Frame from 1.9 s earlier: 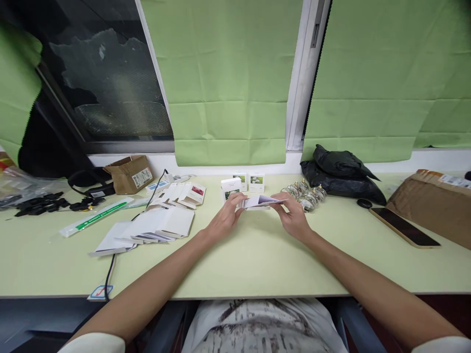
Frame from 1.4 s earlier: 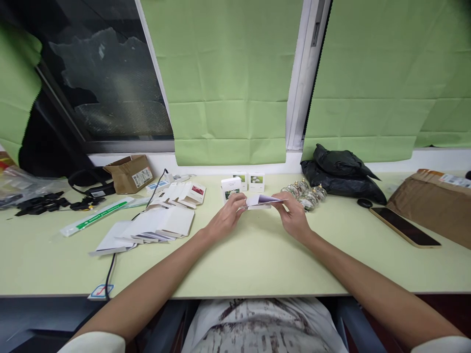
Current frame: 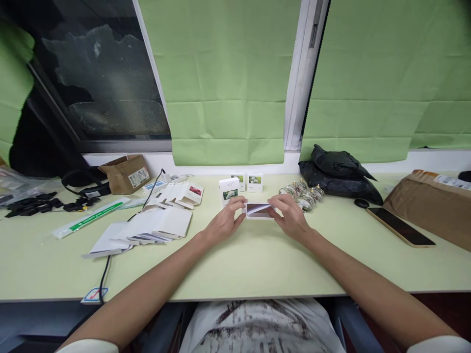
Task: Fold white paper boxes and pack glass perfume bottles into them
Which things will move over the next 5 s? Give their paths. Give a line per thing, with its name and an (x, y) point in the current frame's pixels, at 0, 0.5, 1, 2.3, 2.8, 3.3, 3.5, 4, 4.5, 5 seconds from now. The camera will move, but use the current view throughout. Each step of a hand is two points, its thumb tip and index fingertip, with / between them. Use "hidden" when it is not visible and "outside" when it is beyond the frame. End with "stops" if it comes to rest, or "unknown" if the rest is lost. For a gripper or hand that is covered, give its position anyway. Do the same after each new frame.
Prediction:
white paper box with green picture: (258, 211) (258, 212) (257, 211) (256, 215) (255, 216) (255, 216) (255, 215) (257, 210) (257, 209) (266, 195)
left hand: (243, 216)/(247, 208) (244, 217)/(250, 209) (242, 217)/(250, 211) (245, 219)/(251, 213) (246, 219)/(253, 212) (245, 219)/(253, 211) (246, 219)/(253, 211) (248, 215)/(248, 201) (250, 216)/(248, 204) (230, 197)/(213, 183)
right hand: (272, 209)/(267, 203) (269, 212)/(262, 212) (265, 211)/(261, 212) (264, 214)/(258, 214) (266, 214)/(255, 210) (267, 217)/(260, 216) (265, 218)/(261, 220) (264, 214)/(262, 205) (261, 215)/(261, 206) (271, 203)/(272, 194)

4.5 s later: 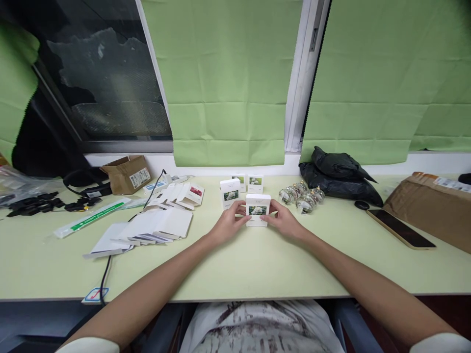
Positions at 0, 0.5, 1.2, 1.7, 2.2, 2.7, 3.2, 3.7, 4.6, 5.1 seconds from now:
white paper box with green picture: (258, 210) (267, 196) (265, 196) (265, 195) (265, 188) stops
folded white cardboard insert: (177, 223) (177, 223) (177, 223) (177, 223) (177, 223) (196, 231) (241, 236) (253, 225) (249, 210) (253, 207)
left hand: (251, 217)/(248, 205) (231, 198)/(214, 184) (233, 202)/(227, 196) (235, 204)/(226, 191) (215, 197)/(198, 198) (216, 210)/(209, 212) (245, 221)/(240, 228) (249, 220)/(249, 216) (248, 208)/(236, 207) (246, 206)/(239, 203)
right hand: (262, 216)/(262, 207) (272, 204)/(272, 195) (274, 203)/(279, 190) (272, 204)/(275, 197) (268, 207)/(270, 200) (266, 209)/(267, 203) (259, 223)/(259, 227) (260, 217)/(263, 220) (261, 214)/(261, 203) (267, 207)/(269, 200)

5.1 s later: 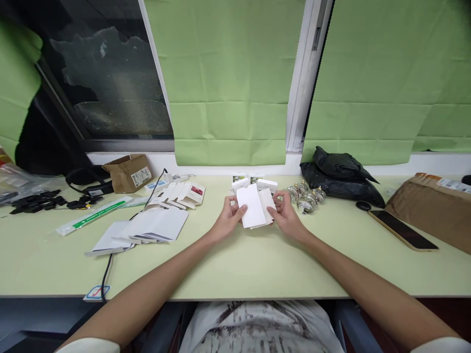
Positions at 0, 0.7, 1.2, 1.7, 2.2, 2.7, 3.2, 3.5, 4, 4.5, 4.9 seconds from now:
white paper box with green picture: (240, 184) (240, 184) (240, 184) (240, 184) (240, 184) (240, 184) (240, 184) (240, 184) (241, 194) (241, 201) (251, 203)
folded white cardboard insert: (255, 207) (255, 209) (254, 209) (253, 211) (253, 212) (256, 213) (256, 214) (262, 205) (261, 208) (262, 203) (273, 204)
left hand: (247, 205)/(240, 203) (249, 207)/(244, 200) (251, 210)/(241, 196) (252, 212)/(241, 196) (253, 214)/(245, 199) (259, 224)/(249, 200) (259, 229)/(253, 206) (239, 203)/(225, 190) (235, 202)/(233, 195) (225, 206)/(240, 197) (236, 207)/(242, 197)
right hand: (268, 207)/(270, 200) (264, 212)/(263, 208) (271, 206)/(269, 191) (268, 209)/(262, 200) (264, 212)/(263, 206) (263, 212)/(266, 210) (261, 215)/(260, 208) (268, 206)/(267, 200) (266, 208)/(268, 203) (270, 205)/(272, 200) (271, 206)/(272, 202)

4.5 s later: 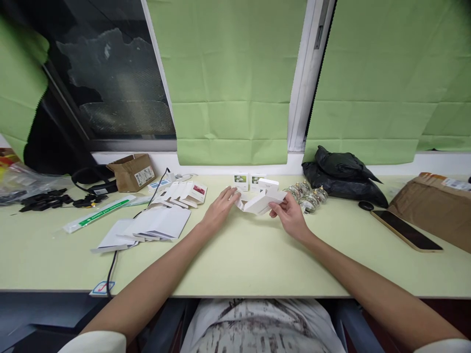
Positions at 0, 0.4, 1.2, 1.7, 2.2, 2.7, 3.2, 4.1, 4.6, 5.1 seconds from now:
white paper box with green picture: (243, 200) (252, 202) (254, 203) (256, 199) (254, 202) (254, 203) (260, 208) (261, 212) stops
folded white cardboard insert: (263, 202) (274, 203) (278, 203) (277, 200) (275, 203) (273, 205) (265, 210) (262, 212) stops
left hand: (227, 205)/(242, 196) (238, 206)/(244, 197) (238, 205)/(245, 195) (239, 204)/(243, 193) (239, 207)/(247, 195) (240, 207)/(248, 196) (243, 210)/(251, 198) (245, 213)/(253, 201) stops
right hand: (272, 204)/(274, 200) (273, 205)/(274, 201) (276, 204)/(278, 202) (279, 199)/(282, 197) (274, 206)/(274, 203) (274, 208)/(274, 206) (271, 211)/(268, 213) (273, 211)/(265, 211) (271, 211)/(264, 211) (267, 212)/(263, 211)

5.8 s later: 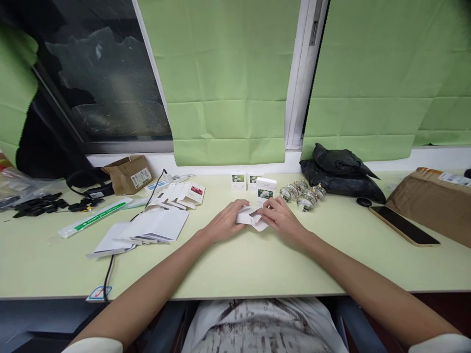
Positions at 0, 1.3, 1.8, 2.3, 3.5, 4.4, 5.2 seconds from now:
left hand: (245, 222)/(251, 205) (252, 224)/(254, 207) (253, 217)/(250, 206) (247, 209)/(240, 196) stops
right hand: (263, 216)/(256, 214) (260, 225)/(256, 214) (265, 212)/(262, 209) (263, 212)/(262, 197) (265, 210)/(260, 198) stops

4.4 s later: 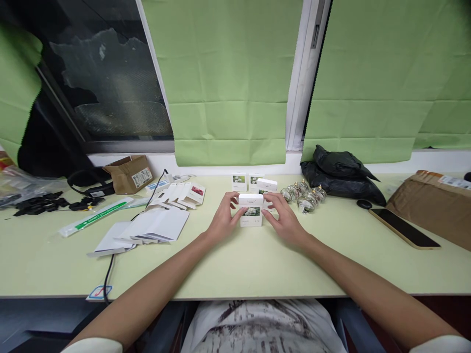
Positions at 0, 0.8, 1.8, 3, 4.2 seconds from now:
white paper box with green picture: (251, 211) (252, 212) (252, 212) (253, 213) (229, 192)
left hand: (244, 208)/(241, 196) (246, 209)/(244, 198) (245, 209)/(244, 199) (250, 215)/(240, 196) (227, 203)/(221, 193)
right hand: (266, 211)/(261, 198) (267, 210)/(262, 201) (267, 209)/(262, 201) (268, 210)/(264, 204) (272, 203)/(274, 198)

